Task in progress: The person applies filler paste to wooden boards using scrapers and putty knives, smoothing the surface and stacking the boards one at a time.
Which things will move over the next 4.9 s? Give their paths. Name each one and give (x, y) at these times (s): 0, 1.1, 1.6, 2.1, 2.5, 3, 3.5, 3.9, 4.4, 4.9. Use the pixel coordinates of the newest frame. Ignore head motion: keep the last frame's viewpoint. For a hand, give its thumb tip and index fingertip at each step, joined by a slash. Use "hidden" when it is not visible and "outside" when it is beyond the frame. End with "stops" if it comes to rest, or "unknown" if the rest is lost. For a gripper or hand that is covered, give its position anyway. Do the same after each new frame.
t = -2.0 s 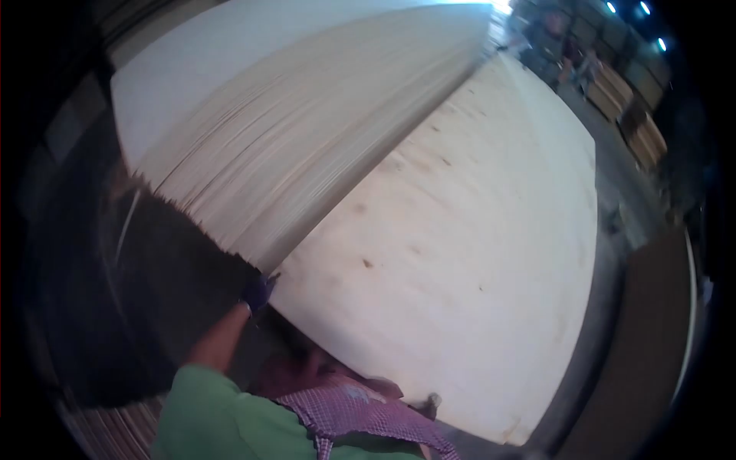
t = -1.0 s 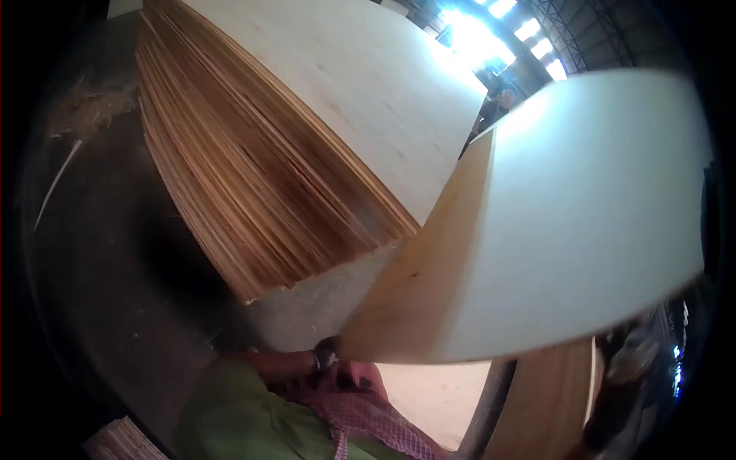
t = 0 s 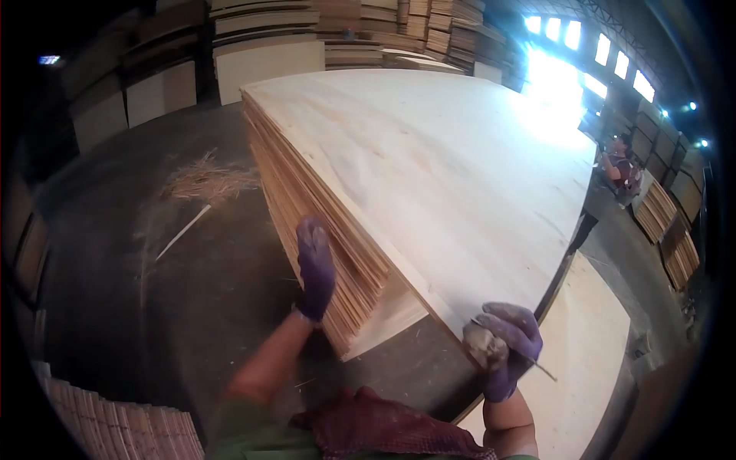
pale plywood sheet: (449, 167) (475, 154) (413, 149) (413, 149) (413, 149) hidden hidden hidden hidden hidden
scraper with lump of filler paste: (489, 345) (389, 227) (506, 305) (547, 304) (536, 326) (499, 435) outside outside outside outside
narrow metal putty knife: hidden hidden hidden (451, 278) (448, 313) (442, 356) (442, 392) (441, 415) (439, 439) (458, 449)
left hand: (323, 238)/(328, 228) (321, 234)/(325, 227) (396, 357)/(395, 356) (460, 283)/(456, 280) (427, 286)/(423, 284) (449, 364)/(443, 365) (434, 441)/(431, 442) (412, 454)/(410, 454) (436, 441)/(433, 440) (458, 448)/(459, 448)
right hand: (493, 347)/(482, 320) (391, 242)/(389, 225) (512, 304)/(503, 306) (540, 309)/(541, 306) (533, 323)/(530, 323) (499, 438)/(499, 430) outside outside outside outside

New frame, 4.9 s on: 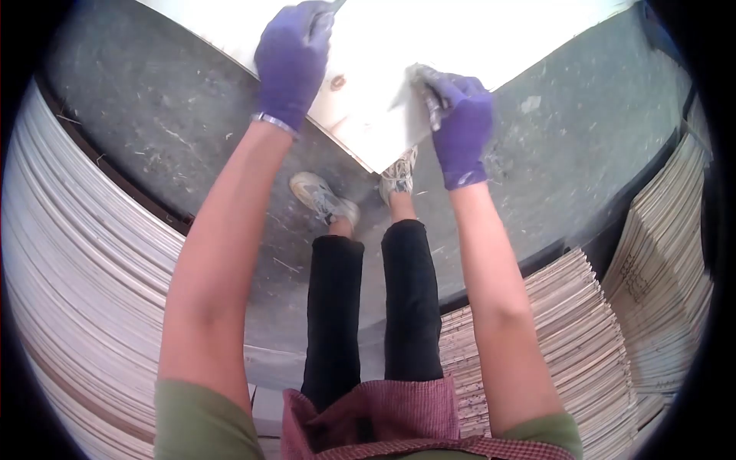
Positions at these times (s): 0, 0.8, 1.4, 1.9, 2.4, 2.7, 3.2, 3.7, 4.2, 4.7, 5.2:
pale plywood sheet with knots: (403, 40) (403, 40) hidden hidden hidden hidden hidden hidden outside hidden hidden
scraper with lump of filler paste: (423, 87) (428, 163) (400, 153) (451, 218) (283, 404) hidden hidden (131, 375) (365, 358) (578, 453) outside
narrow metal putty knife: (333, 9) hidden hidden hidden (165, 268) hidden hidden hidden hidden hidden hidden
left hand: (321, 16)/(324, 7) (290, 255)/(290, 247) (365, 166)/(357, 158) (351, 191)/(359, 189) (173, 262)/(181, 250) unknown
right hand: (431, 90)/(425, 75) (411, 186)/(416, 167) (411, 148)/(397, 135) (425, 249)/(426, 224) (296, 442)/(288, 392) unknown

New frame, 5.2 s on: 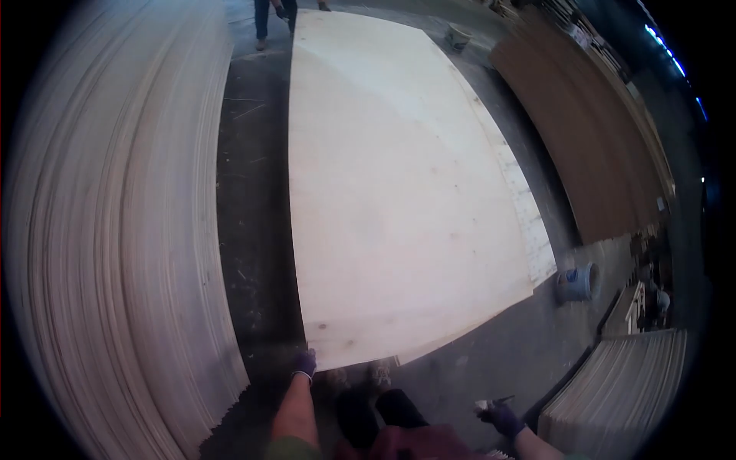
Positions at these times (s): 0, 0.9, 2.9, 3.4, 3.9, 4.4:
pale plywood sheet with knots: (397, 172) (359, 194) hidden hidden hidden hidden
scraper with lump of filler paste: (485, 406) (468, 340) hidden hidden hidden hidden
left hand: (312, 351)/(311, 350) (280, 454)/(273, 445) outside unknown
right hand: (483, 412)/(478, 409) (462, 353)/(462, 339) unknown

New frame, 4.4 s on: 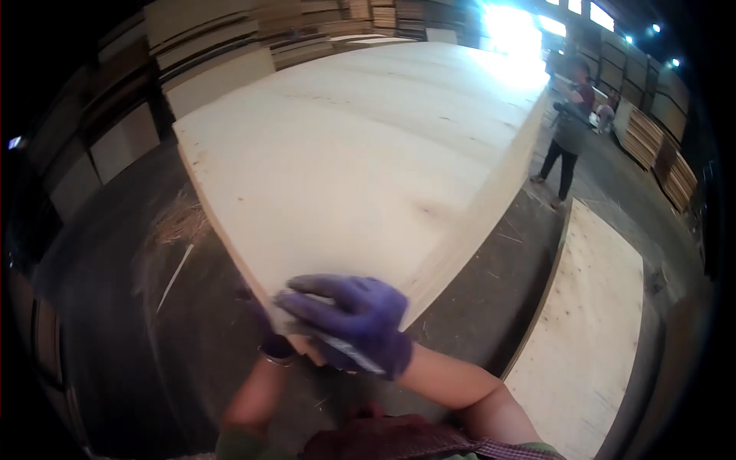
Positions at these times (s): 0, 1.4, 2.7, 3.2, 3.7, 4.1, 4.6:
pale plywood sheet with knots: (362, 155) (273, 117) stops
scraper with lump of filler paste: (301, 322) (204, 119) (235, 84) (233, 86) (224, 89) (208, 88) (279, 63)
narrow metal putty knife: hidden hidden (197, 96) (208, 92) (238, 71) (217, 90) (309, 51)
left hand: (266, 287)/(265, 268) (170, 183)/(178, 182) (195, 100)/(196, 99) (205, 96)/(207, 95) (237, 73)/(240, 73) (222, 87)/(222, 87) (307, 54)/(310, 53)
right hand: (296, 328)/(286, 299) (201, 116)/(208, 124) (232, 83)/(237, 84) (231, 85)/(236, 84) (222, 89)/(224, 87) (207, 84)/(213, 87) (274, 63)/(281, 63)

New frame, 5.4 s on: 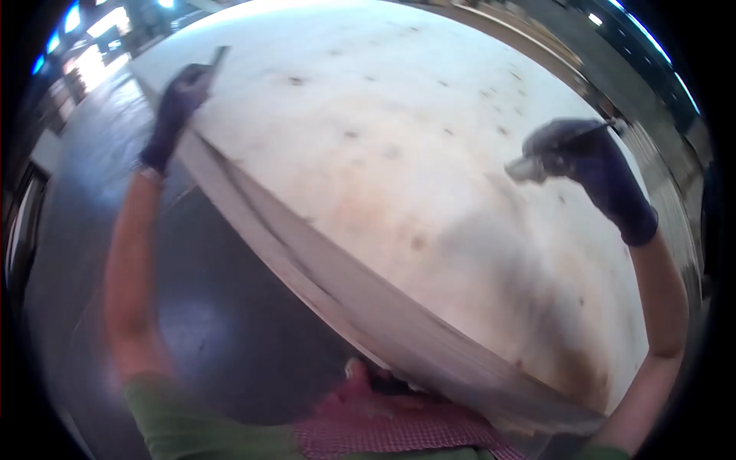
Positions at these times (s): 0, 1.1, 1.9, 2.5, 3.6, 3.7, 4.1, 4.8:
scraper with lump of filler paste: (531, 166) (377, 64) (632, 329) hidden (657, 374) (656, 377) (669, 375) (644, 324)
narrow metal putty knife: (216, 62) (221, 74) (312, 72) (606, 308) (644, 366) (643, 363) (646, 359) (639, 322)
left hand: (210, 79)/(214, 78) (215, 82)/(215, 82) (297, 77)/(298, 74) (600, 311)/(601, 311) (638, 382)/(636, 376) (637, 379)/(635, 373) (645, 373)/(643, 368) (641, 327)/(636, 320)
right hand: (541, 167)/(525, 150) (378, 67)/(372, 65) (644, 325)/(628, 320) unknown

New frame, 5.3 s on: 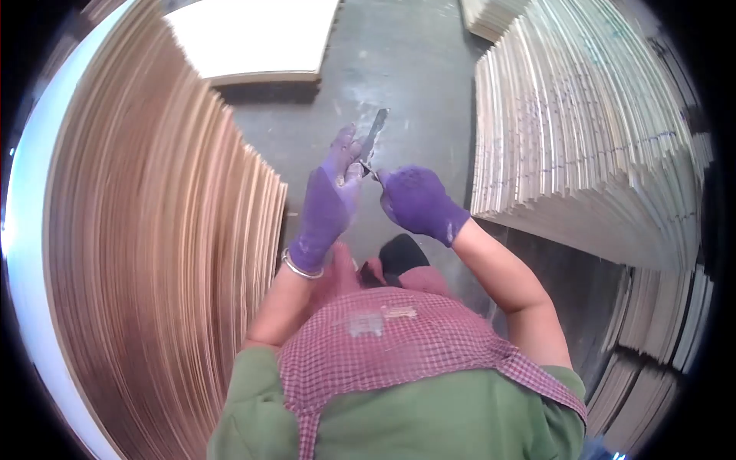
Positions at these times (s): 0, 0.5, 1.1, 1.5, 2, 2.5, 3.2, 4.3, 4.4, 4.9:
scraper with lump of filler paste: (370, 171) (401, 21) outside outside (316, 24) (294, 36) (192, 57) (195, 69) (210, 63) (272, 54)
narrow metal putty knife: (373, 132) (354, 35) outside outside (309, 63) (267, 65) (213, 74) (172, 69) (176, 66) (221, 74)
left hand: (356, 167)/(350, 132) (365, 40)/(362, 30) outside outside (303, 65)/(310, 63) (289, 57)/(294, 58) (213, 72)/(215, 73) (172, 73)/(172, 73) (173, 70)/(173, 70) (223, 74)/(223, 75)
right hand: (389, 191)/(386, 178) (404, 27)/(397, 26) outside outside (317, 25)/(317, 27) (297, 35)/(297, 37) (191, 56)/(192, 58) (196, 66)/(197, 67) (211, 62)/(211, 64) (271, 56)/(271, 56)

